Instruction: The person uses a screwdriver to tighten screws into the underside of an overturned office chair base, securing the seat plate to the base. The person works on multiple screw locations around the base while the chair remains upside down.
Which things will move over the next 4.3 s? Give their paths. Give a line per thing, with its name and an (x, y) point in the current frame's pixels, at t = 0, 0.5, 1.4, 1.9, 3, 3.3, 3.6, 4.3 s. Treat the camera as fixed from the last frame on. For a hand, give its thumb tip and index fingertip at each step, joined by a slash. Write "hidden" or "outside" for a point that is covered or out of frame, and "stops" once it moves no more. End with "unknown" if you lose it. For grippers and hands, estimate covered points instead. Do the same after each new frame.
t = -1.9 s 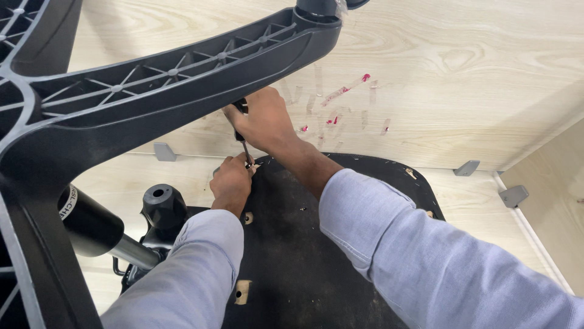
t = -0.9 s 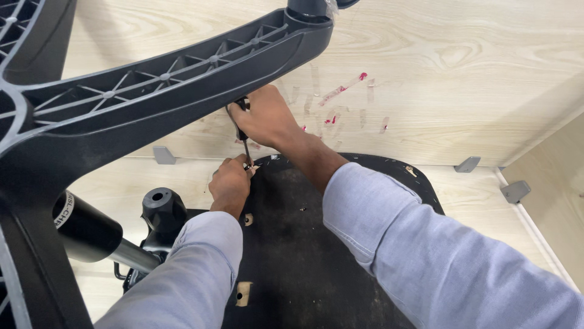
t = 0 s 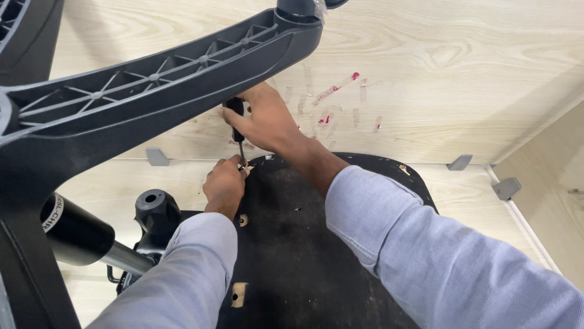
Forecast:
right hand: (221, 110)/(224, 98) (224, 110)/(231, 100) (218, 109)/(224, 101) (207, 113)/(215, 106) (225, 106)/(232, 97) (234, 102)/(235, 95) (234, 102)/(237, 91) (220, 108)/(226, 99)

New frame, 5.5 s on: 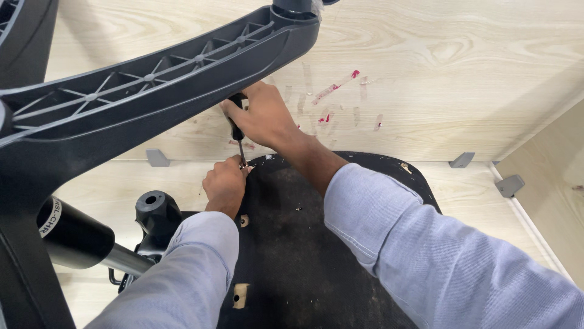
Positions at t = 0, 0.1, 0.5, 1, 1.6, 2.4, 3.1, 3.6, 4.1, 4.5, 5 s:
right hand: (221, 101)/(224, 94) (215, 107)/(222, 96) (224, 104)/(228, 101) (221, 109)/(223, 99) (228, 104)/(229, 95) (220, 104)/(227, 91) (227, 103)/(233, 91) (238, 98)/(246, 84) (232, 103)/(234, 86) (227, 105)/(233, 94) (227, 104)/(235, 94)

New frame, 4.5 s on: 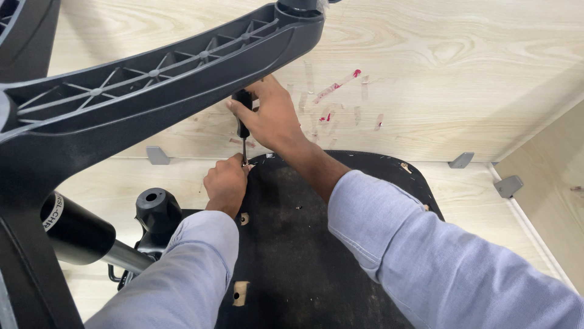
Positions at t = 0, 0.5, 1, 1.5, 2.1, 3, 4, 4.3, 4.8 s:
right hand: (230, 104)/(236, 93) (230, 102)/(238, 93) (229, 107)/(237, 96) (230, 105)/(238, 96) (236, 101)/(247, 92) (236, 107)/(240, 88) (239, 103)/(245, 101) (230, 104)/(237, 97) (239, 102)/(241, 89)

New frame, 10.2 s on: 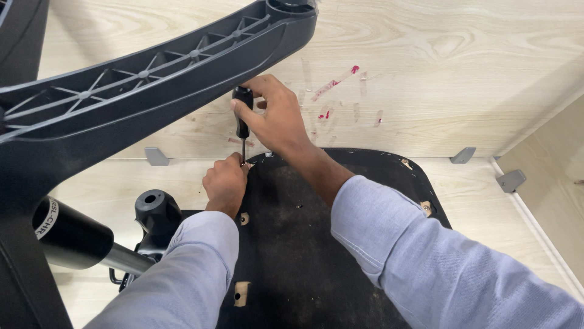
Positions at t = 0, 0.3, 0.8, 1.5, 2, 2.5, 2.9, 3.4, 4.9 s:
right hand: (235, 103)/(240, 87) (232, 104)/(229, 80) (229, 107)/(227, 90) (231, 102)/(231, 78) (234, 105)/(233, 79) (229, 103)/(240, 88) (233, 98)/(242, 81) (240, 98)/(240, 77) (246, 96)/(244, 78)

